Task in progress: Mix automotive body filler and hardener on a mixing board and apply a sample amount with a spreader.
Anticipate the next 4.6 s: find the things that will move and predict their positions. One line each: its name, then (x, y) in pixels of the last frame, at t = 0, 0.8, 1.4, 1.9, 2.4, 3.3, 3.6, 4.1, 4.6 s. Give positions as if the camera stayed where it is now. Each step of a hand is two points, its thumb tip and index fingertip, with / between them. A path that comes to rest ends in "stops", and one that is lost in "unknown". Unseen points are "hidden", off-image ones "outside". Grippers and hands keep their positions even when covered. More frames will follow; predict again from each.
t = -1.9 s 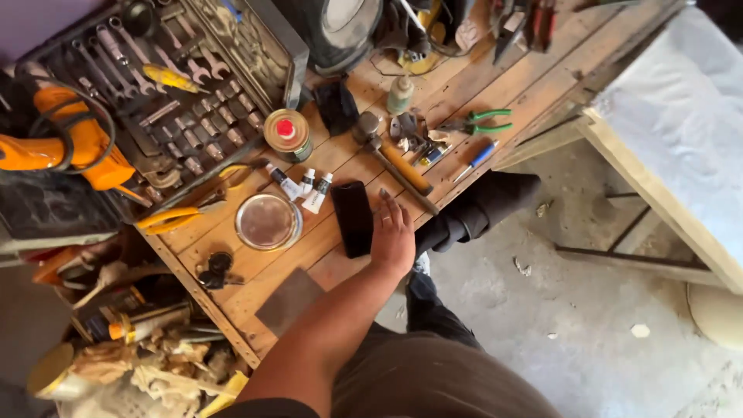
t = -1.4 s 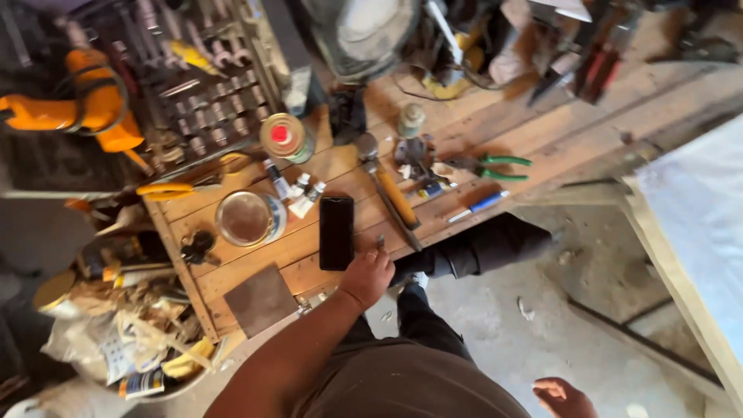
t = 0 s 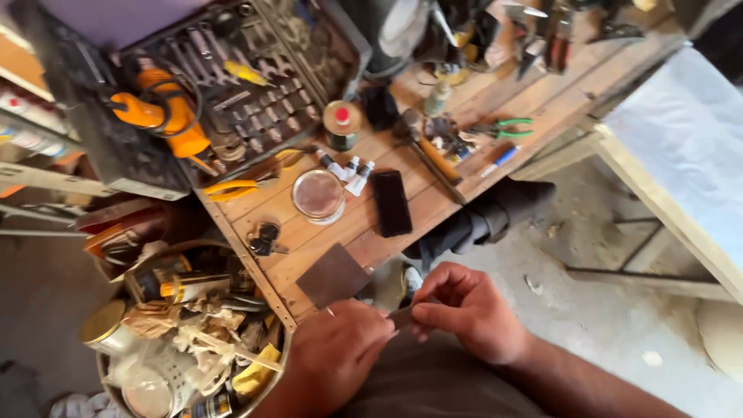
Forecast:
small flat metal spatula strip: (402, 317) (392, 321) (387, 329) (399, 332) (427, 318) (462, 299) (471, 290) (462, 246) (348, 209)
left hand: (387, 335)/(390, 327) (364, 326)/(377, 316) (362, 340)/(366, 320) (379, 349)/(379, 307) (369, 299)/(363, 283) (324, 223)/(282, 184) (325, 225)/(281, 183) (311, 212)/(290, 178) (310, 218)/(293, 178)
right hand: (421, 314)/(425, 302) (415, 333)/(410, 320) (410, 337)/(403, 327) (418, 339)/(413, 332) (422, 325)/(416, 321) (461, 311)/(451, 295) (466, 305)/(460, 289) (446, 260)/(445, 241) (352, 217)/(352, 212)

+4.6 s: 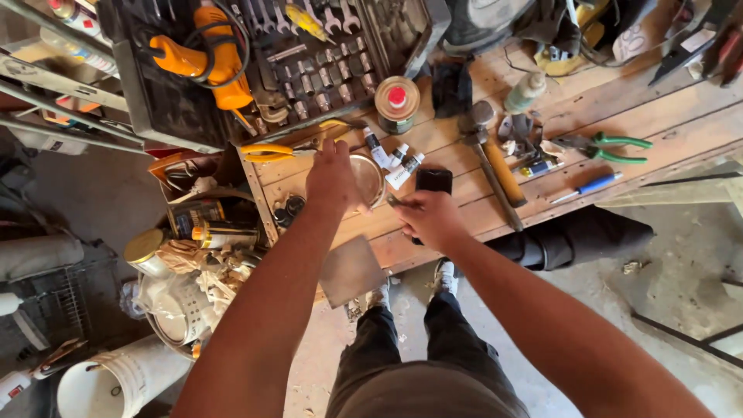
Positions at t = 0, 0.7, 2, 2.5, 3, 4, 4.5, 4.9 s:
small flat metal spatula strip: (395, 202) (382, 192) (476, 189) stops
blue-handled screwdriver: (591, 187) (591, 187) (604, 174) (528, 170) (412, 173) (419, 183) (415, 183) (417, 189)
left hand: (351, 203)/(342, 156) (347, 200)/(345, 155) (349, 210)/(338, 163) (358, 195)/(342, 163) (351, 205)/(343, 159) (354, 190)/(373, 168) (361, 207)/(350, 156) (366, 195)/(351, 156)
right hand: (396, 212)/(398, 206) (384, 199)/(386, 202) (560, 190)/(586, 175) (542, 190)/(534, 168) (409, 185)/(412, 170) (411, 192)/(414, 181) (407, 191)/(412, 183) (407, 195)/(411, 188)

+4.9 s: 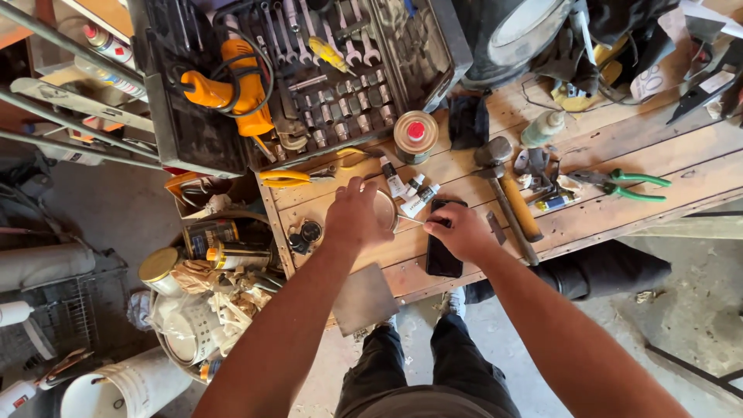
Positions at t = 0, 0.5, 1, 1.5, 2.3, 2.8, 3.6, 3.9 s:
small flat metal spatula strip: (496, 228) (496, 228) hidden hidden (513, 243) (510, 250) (505, 259) (509, 263)
round metal tin lid: (382, 210) (318, 197) (315, 202) (309, 210) stops
blue-handled screwdriver: (437, 223) (466, 233) (496, 239) (477, 236) stops
left hand: (386, 228)/(372, 188) (304, 193)/(304, 190) (295, 205)/(281, 201) (373, 277)/(343, 250) (323, 282)/(313, 260) (339, 305)/(327, 284) (305, 303)/(303, 286) (305, 384)/(296, 393)
right hand: (426, 228)/(430, 221) (461, 236)/(463, 229) (489, 247)/(505, 236) (497, 251)/(505, 249) (508, 264)/(509, 255) (511, 262)/(514, 249) (508, 272)/(522, 268) (518, 278)/(526, 274)

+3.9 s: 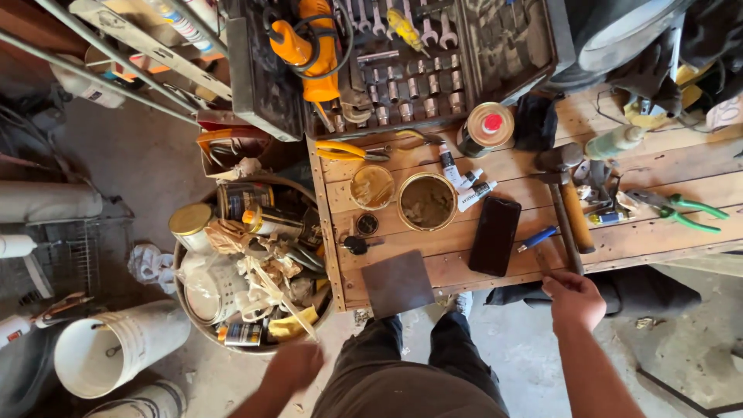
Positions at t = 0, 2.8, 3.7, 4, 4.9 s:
round tin of body filler: (427, 202) (442, 195) outside hidden hidden
left hand: (322, 356)/(311, 364) (448, 224)/(412, 147) unknown

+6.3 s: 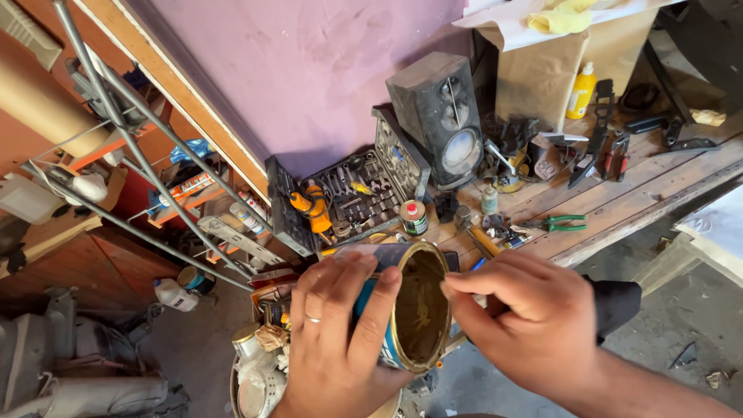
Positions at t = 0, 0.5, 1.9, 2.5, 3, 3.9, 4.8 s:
small flat metal spatula strip: (438, 280) (424, 279) (498, 332) (468, 320) (423, 295) (360, 261) (367, 279)
round tin of body filler: (409, 307) (406, 312) (403, 333) (404, 344) (352, 296) (326, 262) (358, 293)
left hand: (416, 334)/(397, 271) (409, 334)/(401, 280) (418, 377)/(369, 296) (415, 383)/(375, 312) (357, 336)/(331, 262) (330, 297)/(306, 232) (352, 328)/(346, 263)
right hand: (458, 290)/(458, 286) (441, 292)/(430, 285) (538, 351)/(536, 341) (498, 326)/(497, 316) (380, 274)/(372, 266) (381, 263)/(379, 257) (382, 286)/(381, 283)

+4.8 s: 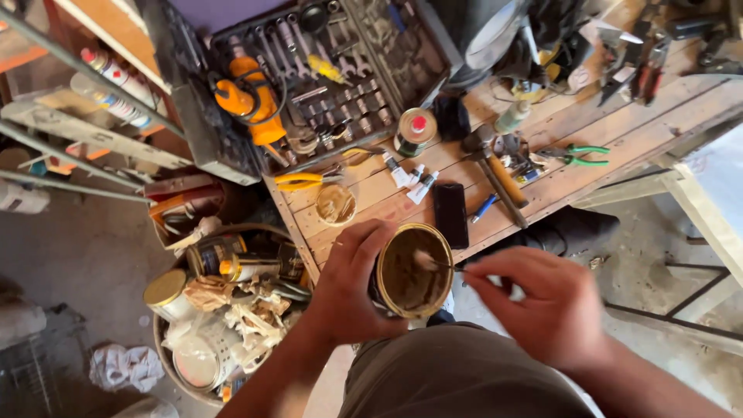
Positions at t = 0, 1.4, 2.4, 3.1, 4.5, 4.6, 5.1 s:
small flat metal spatula strip: (445, 266) hidden (498, 248) (462, 268) (455, 296) (458, 297) (473, 297)
round tin of body filler: (412, 272) (424, 285) (407, 268) (365, 262) (397, 210) stops
left hand: (402, 315)/(393, 230) (422, 327)/(403, 230) (413, 305)/(380, 216) (393, 291)/(352, 226) (400, 244)/(372, 195) (394, 259)/(370, 235) (390, 308)/(391, 318)
right hand: (475, 279)/(475, 276) (472, 271)/(464, 260) (542, 260)/(540, 245) (494, 276)/(492, 264) (476, 305)/(480, 295) (479, 305)/(483, 296) (487, 305)/(491, 296)

